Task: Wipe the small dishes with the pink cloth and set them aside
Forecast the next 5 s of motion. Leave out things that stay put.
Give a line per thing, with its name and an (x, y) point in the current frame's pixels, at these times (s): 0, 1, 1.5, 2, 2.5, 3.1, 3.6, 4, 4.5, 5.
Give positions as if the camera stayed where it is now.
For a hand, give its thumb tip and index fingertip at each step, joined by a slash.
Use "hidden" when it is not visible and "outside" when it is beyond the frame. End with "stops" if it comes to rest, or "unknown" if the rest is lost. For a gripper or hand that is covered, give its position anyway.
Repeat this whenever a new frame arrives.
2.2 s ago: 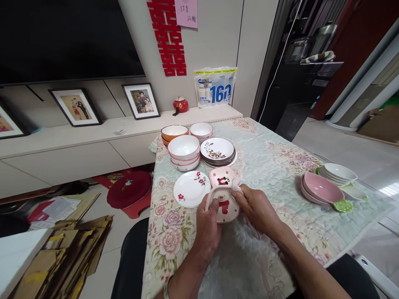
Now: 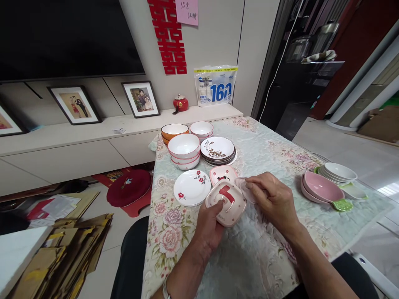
small square pink-and-white dish: (226, 203) (222, 206) (226, 204) (243, 199) (238, 202) (234, 205) (234, 210) (232, 207) (243, 208) (240, 208)
pale pink cloth: (247, 191) (224, 200) (226, 196) (268, 220) (261, 215) (250, 208) (238, 203) (249, 213) (263, 227) (261, 228)
left hand: (228, 200)/(223, 188) (228, 217)/(228, 192) (216, 191)/(231, 188) (229, 198)/(236, 190) (238, 206)/(240, 194) (237, 205)/(240, 197) (244, 212)/(245, 205) (242, 214)/(244, 208) (247, 218)/(247, 214) (243, 212)/(244, 217)
right hand: (250, 184)/(244, 183) (232, 207)/(219, 198) (230, 217)/(218, 217) (254, 198)/(246, 185) (247, 182)/(243, 176) (242, 192)/(238, 184) (235, 196)/(225, 194) (235, 204)/(219, 194) (244, 183)/(239, 192) (229, 203)/(222, 199)

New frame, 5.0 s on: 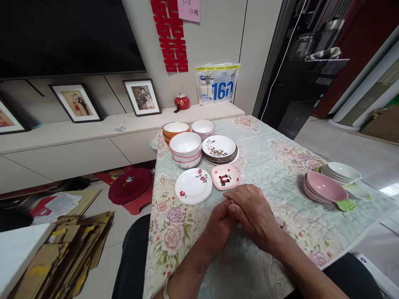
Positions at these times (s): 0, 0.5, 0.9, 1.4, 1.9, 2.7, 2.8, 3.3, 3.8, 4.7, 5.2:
small square pink-and-white dish: (243, 207) (241, 206) (240, 205) (240, 204) (231, 206) (233, 211) (235, 206) (238, 212) (240, 203) (234, 210) (235, 212)
pale pink cloth: (264, 227) (262, 228) (268, 212) (261, 226) (230, 188) (249, 202) (252, 212) (234, 193) (253, 208) (233, 194) (232, 193)
left hand: (246, 211)/(247, 216) (241, 207)/(241, 209) (233, 201)/(233, 194) (236, 210)/(237, 207) (240, 207)/(238, 196) (242, 209)/(236, 194) (242, 210)/(236, 199) (246, 211)/(242, 200) (245, 210)/(241, 200) (234, 199)/(237, 191) (241, 209)/(241, 198)
right hand: (232, 202)/(224, 198) (246, 182)/(237, 186) (225, 207)/(214, 193) (247, 180)/(238, 185) (233, 204)/(222, 190) (232, 203)/(220, 191) (238, 194)/(227, 186) (237, 196)/(234, 199) (245, 184)/(242, 186) (238, 199)/(236, 203) (237, 201)/(233, 204)

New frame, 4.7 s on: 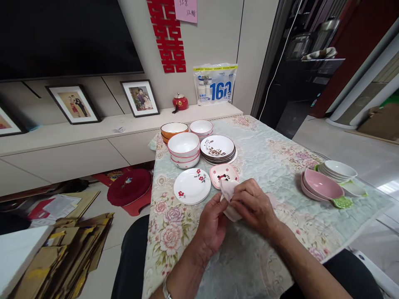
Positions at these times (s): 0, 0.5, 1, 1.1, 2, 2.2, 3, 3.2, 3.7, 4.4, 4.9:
small square pink-and-white dish: (232, 208) (232, 211) (237, 206) (235, 208) (236, 203) (232, 203) (231, 204) (228, 200) (229, 199) (231, 206) (230, 208)
pale pink cloth: (231, 193) (230, 192) (245, 199) (232, 189) (252, 212) (238, 191) (238, 189) (239, 188) (240, 194) (231, 192) (230, 190)
left hand: (231, 198)/(234, 191) (238, 207)/(239, 197) (244, 216)/(242, 205) (245, 219)/(243, 204) (239, 206)/(237, 194) (236, 204)/(234, 192) (228, 195)/(230, 190) (224, 195)/(225, 189) (227, 196)/(228, 190) (230, 199)/(232, 191) (234, 200)/(236, 189)
right hand: (236, 198)/(234, 202) (234, 199)/(231, 202) (242, 192)/(239, 195) (238, 199)/(234, 202) (243, 186)/(240, 189) (239, 192)/(236, 195) (238, 193)/(236, 196) (240, 192)/(238, 195) (240, 199)/(240, 205) (235, 199)/(228, 200) (236, 198)/(230, 200)

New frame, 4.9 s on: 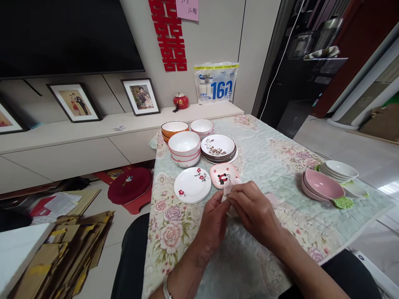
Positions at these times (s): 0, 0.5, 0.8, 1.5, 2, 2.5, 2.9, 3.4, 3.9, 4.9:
small square pink-and-white dish: (231, 207) (233, 203) (236, 203) (237, 203) (237, 206) (237, 203) (237, 202) (238, 203) (238, 200) (246, 203)
pale pink cloth: (231, 189) (238, 188) (253, 217) (255, 217) (242, 190) (231, 193) (252, 214) (255, 214) (253, 213) (267, 223)
left hand: (235, 199)/(237, 189) (234, 202)/(237, 192) (234, 200)/(236, 189) (234, 201)/(235, 196) (239, 205)/(237, 200) (240, 206)/(238, 201) (233, 198)/(234, 194) (236, 202)/(238, 199) (234, 201)/(237, 196) (244, 220)/(257, 217)
right hand: (237, 197)/(230, 200) (240, 193)/(234, 195) (244, 189)/(238, 190) (247, 187)/(242, 190) (243, 192)/(237, 195) (237, 200)/(231, 205) (245, 186)/(240, 189) (248, 185)/(243, 188) (246, 185)/(243, 187) (252, 191)/(247, 189)

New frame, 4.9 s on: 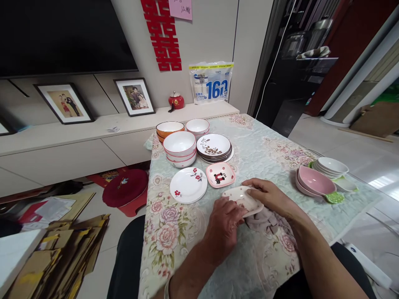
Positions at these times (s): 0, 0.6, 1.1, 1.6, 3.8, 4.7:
small square pink-and-white dish: (242, 201) (232, 199) (233, 205) (234, 217) (215, 194) (214, 193)
pale pink cloth: (262, 220) (258, 220) (257, 197) (232, 203) (229, 212) (232, 226)
left hand: (240, 218)/(252, 215) (244, 214)/(225, 179) (221, 193)/(235, 192) (221, 192)/(238, 193) (217, 194)/(214, 180) (223, 199)/(211, 179)
right hand: (247, 189)/(243, 187) (238, 190)/(232, 181) (257, 181)/(252, 171) (234, 202)/(224, 204) (224, 208)/(216, 204) (225, 208)/(218, 208)

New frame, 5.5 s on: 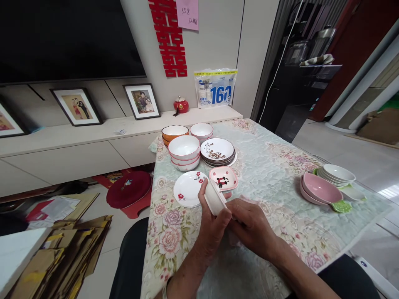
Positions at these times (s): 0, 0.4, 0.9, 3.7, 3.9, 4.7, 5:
small square pink-and-white dish: (215, 198) (218, 202) (216, 204) (218, 199) (217, 202) (215, 202) (223, 206)
pale pink cloth: (233, 236) (225, 208) (221, 198) (237, 240) (220, 198) (222, 200) (238, 229)
left hand: (228, 207)/(207, 181) (205, 191)/(225, 187) unknown
right hand: (227, 215)/(220, 219) (225, 217)/(221, 219) (226, 224)/(219, 223) (232, 219)/(222, 216) (228, 223)/(220, 221) (224, 225)/(211, 218) (232, 232)/(219, 227)

